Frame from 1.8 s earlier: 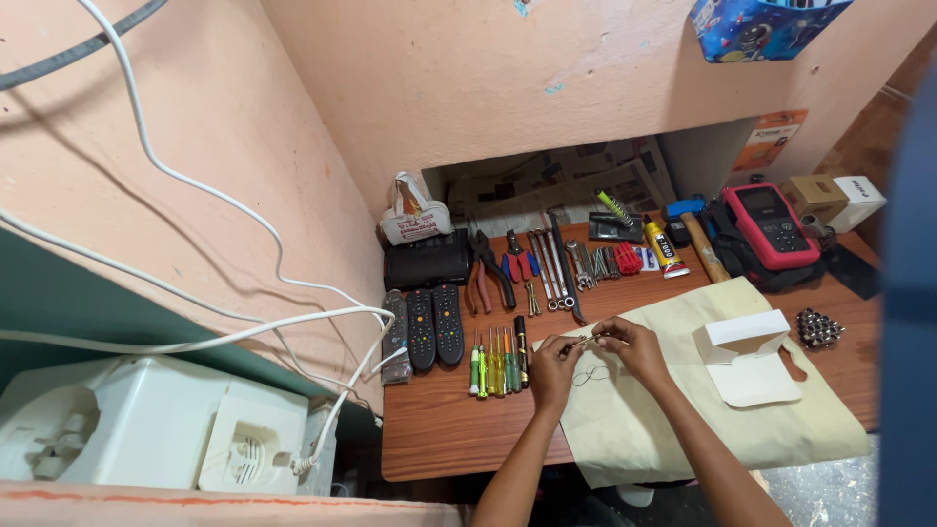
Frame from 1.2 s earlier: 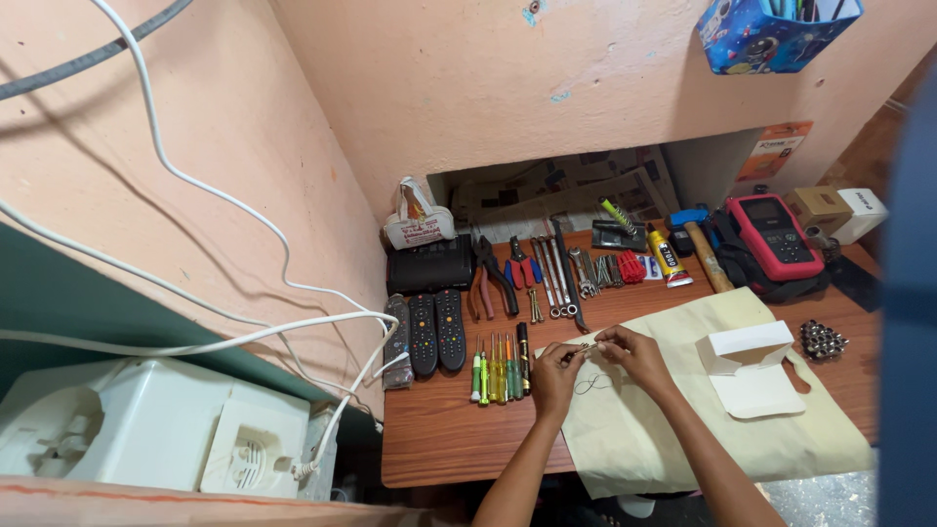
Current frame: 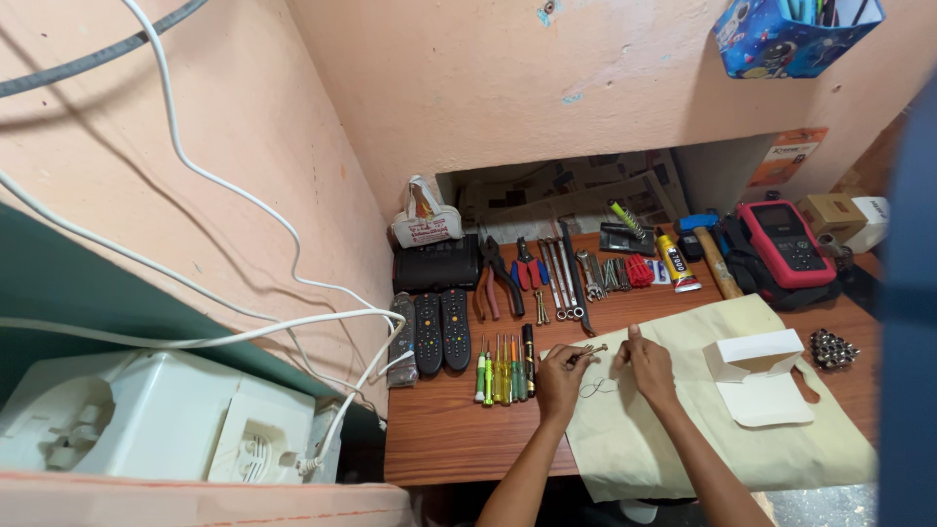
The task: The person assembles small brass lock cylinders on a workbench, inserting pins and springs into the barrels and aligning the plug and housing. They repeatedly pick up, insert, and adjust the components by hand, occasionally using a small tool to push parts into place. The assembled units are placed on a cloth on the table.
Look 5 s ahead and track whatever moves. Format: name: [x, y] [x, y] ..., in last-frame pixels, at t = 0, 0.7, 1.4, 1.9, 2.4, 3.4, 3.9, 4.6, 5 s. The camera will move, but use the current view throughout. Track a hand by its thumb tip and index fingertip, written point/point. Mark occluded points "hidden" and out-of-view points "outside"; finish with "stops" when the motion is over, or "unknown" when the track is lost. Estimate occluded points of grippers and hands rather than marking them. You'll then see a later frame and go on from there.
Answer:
right hand: [632, 325]/[617, 360] [633, 325]/[614, 352] [626, 329]/[611, 356] [615, 346]/[608, 338] [607, 346]/[597, 339] [603, 349]/[602, 352] [625, 328]/[613, 354] [597, 349]/[599, 355] [602, 347]/[607, 364]

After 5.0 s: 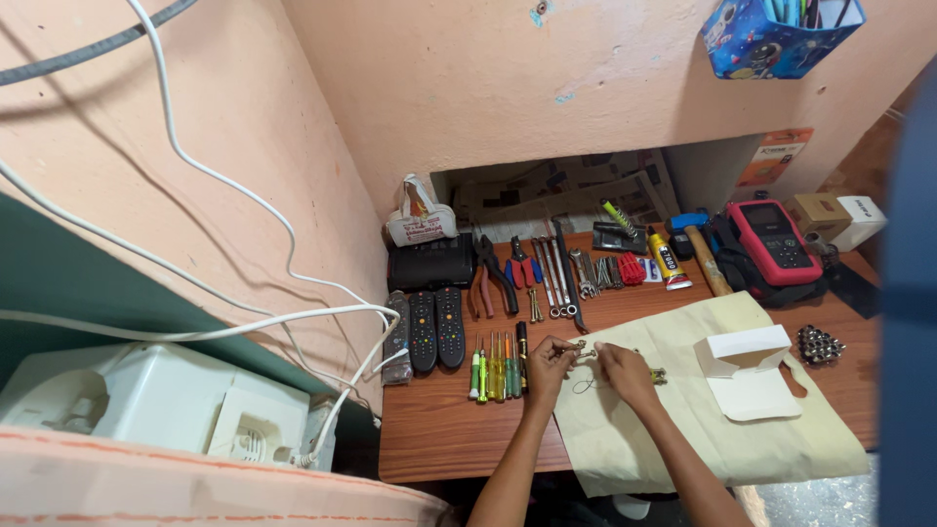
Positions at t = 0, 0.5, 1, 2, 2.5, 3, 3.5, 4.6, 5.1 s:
right hand: [597, 345]/[602, 362] [596, 350]/[599, 356] [604, 342]/[603, 357] [603, 344]/[596, 356] [596, 354]/[596, 353] [587, 360]/[589, 360] [593, 352]/[594, 362] [591, 357]/[586, 352] [596, 354]/[594, 353]

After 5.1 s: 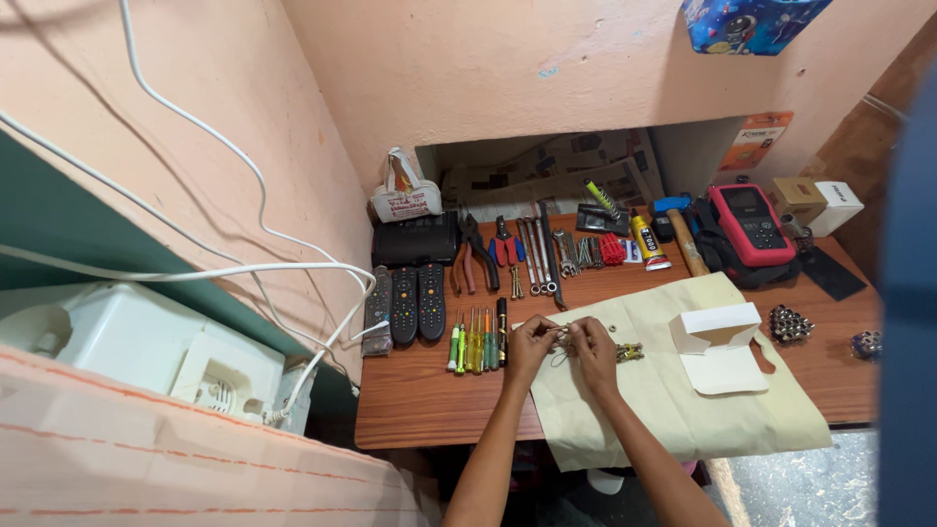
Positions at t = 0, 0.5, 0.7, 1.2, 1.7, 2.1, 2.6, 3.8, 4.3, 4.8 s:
right hand: [572, 326]/[571, 326] [588, 323]/[574, 324] [592, 318]/[575, 321] [570, 328]/[573, 318] [571, 323]/[572, 324] [572, 324]/[573, 320] [568, 324]/[568, 321] [566, 329]/[565, 328] [576, 327]/[570, 327] [588, 327]/[586, 318]

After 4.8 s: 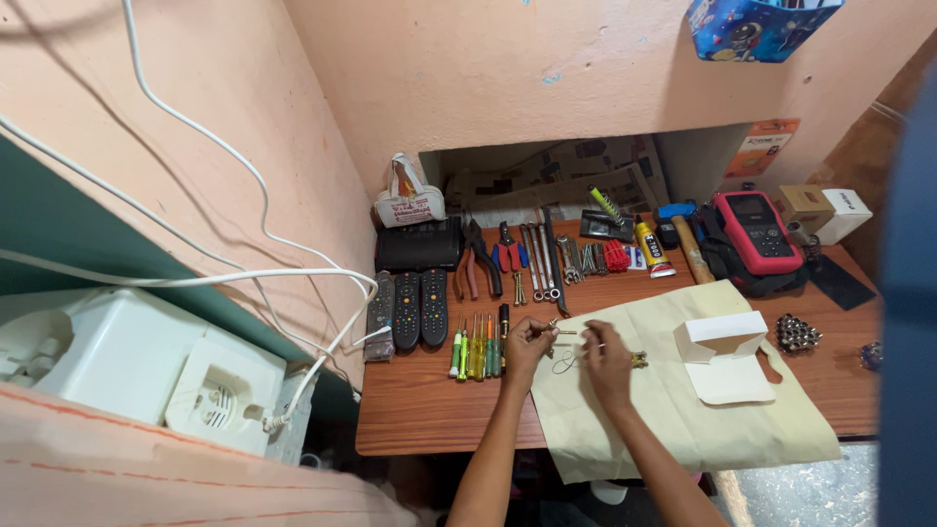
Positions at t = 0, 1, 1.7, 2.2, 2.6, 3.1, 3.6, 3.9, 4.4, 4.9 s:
small metal nut: [603, 333] [580, 330] [569, 332] hidden hidden hidden hidden hidden hidden hidden
right hand: [592, 333]/[589, 324] [581, 333]/[583, 331] [576, 335]/[573, 325] [583, 326]/[577, 333] [578, 328]/[575, 339] [578, 331]/[577, 333] [574, 331]/[576, 338] [584, 328]/[575, 339] [595, 325]/[576, 338] [599, 326]/[575, 330]

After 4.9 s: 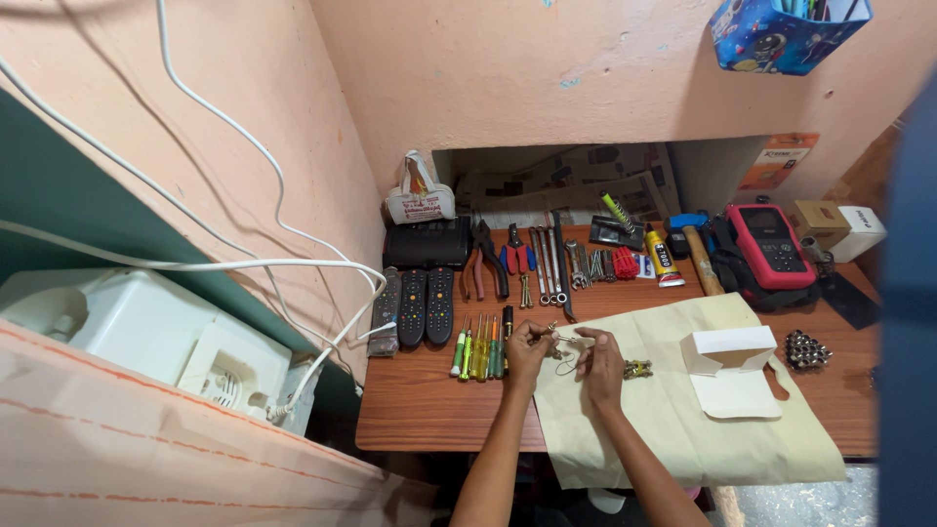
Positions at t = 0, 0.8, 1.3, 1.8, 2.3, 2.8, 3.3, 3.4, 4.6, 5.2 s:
right hand: [605, 335]/[581, 337] [603, 332]/[579, 341] [590, 334]/[577, 342] [578, 338]/[578, 335] [573, 339]/[571, 349] [569, 342]/[575, 340] [570, 342]/[577, 340] [569, 344]/[575, 339] [569, 341]/[571, 346] [570, 340]/[570, 353]

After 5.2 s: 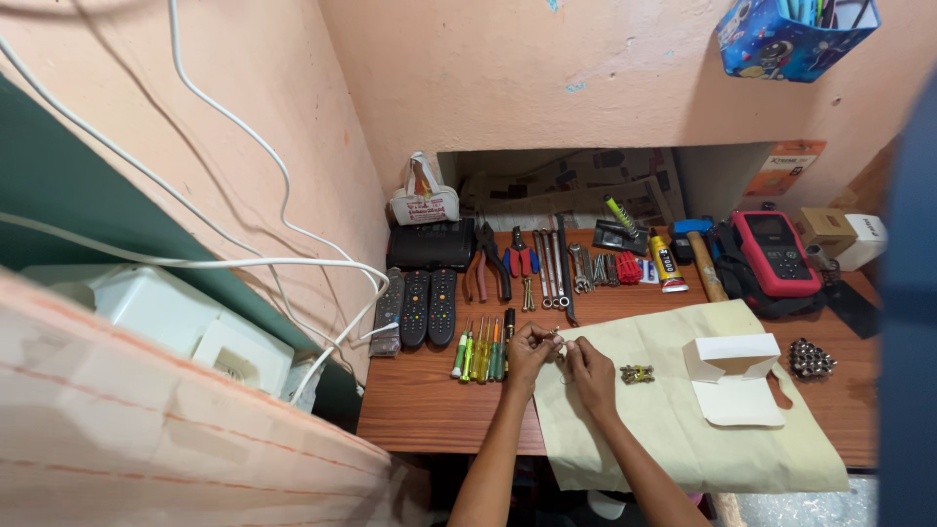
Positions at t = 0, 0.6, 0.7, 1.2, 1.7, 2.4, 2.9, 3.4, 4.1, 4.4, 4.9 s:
small metal parts strung on thin wire: [558, 343] [554, 342] [554, 343] [560, 334] [564, 338] [601, 342] [629, 340] [621, 361] [632, 361] [630, 363] [643, 373]
bundle of brass cylinders with yellow band: [637, 375] [637, 375] [637, 375] [637, 375] [637, 375] [637, 375] [637, 375] [633, 378] [641, 343] [637, 348] [652, 337]
left hand: [558, 336]/[551, 338] [549, 333]/[543, 333] [550, 332]/[543, 333] [555, 331]/[550, 330] [557, 339]/[556, 337] [603, 343]/[604, 341] [627, 345]/[625, 334] [614, 361]/[612, 357] [629, 366]/[624, 340] [629, 366]/[624, 339] [640, 372]/[639, 360]
right hand: [570, 343]/[570, 356] [559, 353]/[567, 347] [563, 350]/[568, 347] [570, 337]/[570, 343] [573, 343]/[568, 334] [606, 346]/[601, 329] [639, 338]/[630, 328] [650, 385]/[638, 366] [653, 357]/[653, 338] [651, 362]/[650, 342] [668, 353]/[665, 331]

